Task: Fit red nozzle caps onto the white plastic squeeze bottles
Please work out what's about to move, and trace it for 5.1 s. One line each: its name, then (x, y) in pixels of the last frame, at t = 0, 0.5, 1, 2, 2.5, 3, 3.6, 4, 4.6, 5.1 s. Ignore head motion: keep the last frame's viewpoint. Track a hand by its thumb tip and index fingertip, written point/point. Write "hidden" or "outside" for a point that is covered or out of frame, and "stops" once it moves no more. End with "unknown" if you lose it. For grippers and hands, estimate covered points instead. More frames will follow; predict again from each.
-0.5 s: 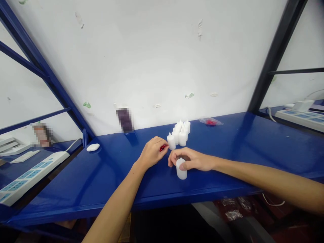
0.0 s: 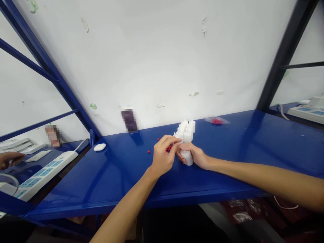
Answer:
white plastic nozzle lid: (184, 151) hidden hidden (141, 145) stops
white plastic nozzle lid: (187, 158) (188, 154) (191, 150) (185, 153) (185, 155) (186, 157) (152, 144) (136, 137) (138, 141) (140, 143)
white plastic nozzle lid: (189, 162) (190, 159) (193, 156) (188, 156) (186, 159) hidden hidden hidden hidden (186, 158)
left hand: (177, 143)/(182, 141) (182, 150)/(180, 139) (155, 138)/(153, 144) (145, 143)/(142, 144) (153, 150)/(149, 155) (179, 153)/(179, 159) (183, 159)/(182, 159) (132, 134)/(131, 142) (145, 139)/(143, 145) (156, 150)/(157, 149)
right hand: (179, 146)/(182, 158) (180, 144)/(183, 157) (186, 142)/(187, 152) (181, 147)/(179, 158) (179, 152)/(185, 164) (180, 150)/(187, 164) (182, 158)/(190, 163) (175, 155)/(170, 151) (176, 157)/(171, 156) (178, 151)/(172, 155)

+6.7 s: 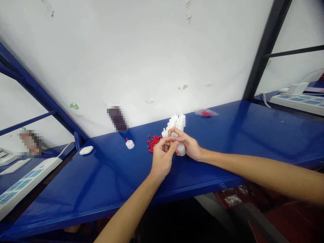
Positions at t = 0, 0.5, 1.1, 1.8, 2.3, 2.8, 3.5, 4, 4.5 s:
white plastic nozzle lid: (181, 149) (185, 153) (126, 138) (128, 142) stops
white plastic nozzle lid: hidden hidden hidden hidden (164, 134) (163, 132) (161, 139) (168, 144) (172, 147)
left hand: (180, 141)/(179, 140) (185, 147)/(184, 144) (124, 135)/(123, 134) (146, 149)/(150, 145) (146, 149)/(148, 151) (147, 150)/(148, 151) (145, 148)/(147, 148) (143, 139)/(143, 140) (172, 139)/(175, 138)
right hand: (175, 140)/(171, 137) (178, 143)/(171, 138) (174, 149)/(170, 148) (172, 155)/(167, 161) (169, 123)/(161, 120) (156, 125)/(152, 123) (157, 134)/(152, 132) (164, 143)/(159, 143) (166, 145)/(166, 148)

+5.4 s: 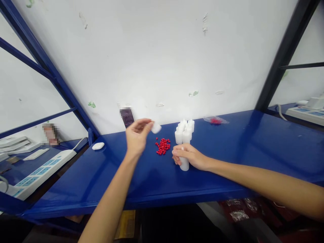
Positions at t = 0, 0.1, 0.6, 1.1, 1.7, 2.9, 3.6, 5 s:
white plastic nozzle lid: (156, 128) (140, 128) (137, 138) stops
white plastic nozzle lid: (184, 157) (182, 158) (182, 155) (181, 152) (182, 152) (185, 152) (136, 135) (137, 135)
white plastic nozzle lid: (184, 162) (183, 162) (182, 164) hidden hidden hidden (183, 150) (180, 152)
small red nozzle cap: (152, 122) (150, 124) (142, 130) (135, 134) (135, 134) (135, 134) hidden hidden
left hand: (153, 126)/(151, 123) (140, 126)/(139, 123) (136, 134)/(135, 130) (154, 141)/(161, 139) (158, 142)/(160, 143) (184, 146)/(183, 145) (137, 130)/(136, 130) (157, 152)/(159, 151)
right hand: (172, 151)/(178, 161) (172, 155)/(176, 162) (173, 159)/(175, 160) (169, 159)/(175, 161) (175, 144)/(179, 155) (177, 140)/(178, 152) (178, 140)/(172, 147) (174, 145)/(175, 154)

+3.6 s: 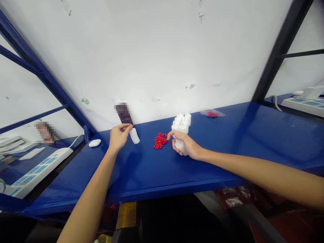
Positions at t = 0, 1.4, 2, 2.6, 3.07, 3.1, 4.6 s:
white plastic nozzle lid: (179, 144) (176, 145) (179, 146) (180, 148) (147, 143) (146, 142) (145, 142)
white plastic nozzle lid: hidden hidden (182, 150) (181, 146) (180, 143) (180, 142) (180, 147)
left hand: (132, 126)/(132, 126) (154, 146)/(156, 146) (176, 140)/(175, 140) (176, 145)/(177, 143) (145, 142)/(144, 140) (144, 141)/(143, 139) (175, 140)/(174, 140)
right hand: (174, 133)/(169, 141) (170, 139)/(172, 148) (173, 134)/(175, 150) (170, 140)/(175, 149) (168, 146)/(172, 144) (169, 147)/(172, 144) (173, 137)/(177, 152)

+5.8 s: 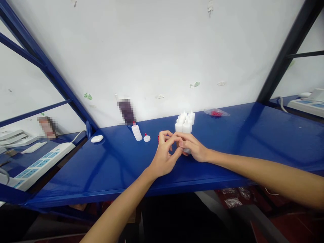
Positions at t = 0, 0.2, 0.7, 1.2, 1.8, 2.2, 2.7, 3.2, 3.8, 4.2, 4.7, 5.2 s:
white plastic nozzle lid: (185, 150) (161, 132) (146, 136) stops
white plastic nozzle lid: hidden (183, 148) (183, 147) (184, 147) (185, 148) (183, 146) (185, 144) (183, 145) (183, 146) (186, 148) (159, 137) (143, 130)
small red nozzle cap: hidden (155, 129) (150, 130) (145, 132) (145, 132) (145, 132) (145, 132) (145, 132) (145, 132) (145, 132) (145, 132) hidden
small red nozzle cap: hidden hidden hidden hidden (164, 148) hidden hidden hidden (171, 139) (160, 135) (148, 131) (139, 127)
left hand: (182, 146)/(184, 144) (156, 131)/(156, 130) (145, 132)/(145, 130) (160, 147)/(162, 143) (162, 149)/(166, 146) (165, 150)/(167, 151) (158, 150)/(164, 146) (164, 148)/(163, 148) (172, 142)/(172, 140) (182, 146)/(181, 145) (184, 145)/(187, 146) (143, 128)/(143, 129)
right hand: (177, 144)/(174, 146) (174, 139)/(169, 138) (177, 141)/(171, 145) (172, 144)/(174, 152) (177, 142)/(184, 153) (177, 139)/(179, 150) (177, 136)/(177, 140) (175, 138)/(175, 144) (176, 136)/(173, 144) (177, 142)/(173, 141) (179, 143)/(174, 138) (173, 149)/(171, 149)

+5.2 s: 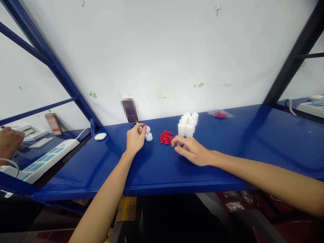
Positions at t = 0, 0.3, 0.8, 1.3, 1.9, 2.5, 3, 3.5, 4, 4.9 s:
white plastic nozzle lid: hidden hidden hidden hidden (185, 137) (182, 143) (178, 139) (177, 143) (180, 145) (142, 128)
stack of white nozzle lids: hidden (189, 132) (189, 132) (188, 131) (184, 148) (184, 151) (182, 141) (180, 143) (182, 146) (181, 147)
small red nozzle cap: hidden hidden hidden hidden hidden hidden hidden (170, 143) (158, 135) (142, 123)
left hand: (146, 127)/(146, 128) (148, 130)/(148, 130) (147, 131)/(148, 127) (147, 131)/(148, 128) (164, 141)/(166, 139) (166, 144)/(167, 142) (166, 142)/(167, 142) (171, 146)/(174, 145) (176, 150)/(176, 151) (143, 126)/(143, 123)
right hand: (175, 149)/(173, 148) (191, 131)/(186, 126) (193, 123)/(193, 115) (190, 126)/(187, 119) (181, 134)/(178, 134) (176, 147)/(175, 153) (173, 142)/(170, 138) (171, 146)/(176, 148) (171, 148)/(185, 151) (171, 148)/(179, 152)

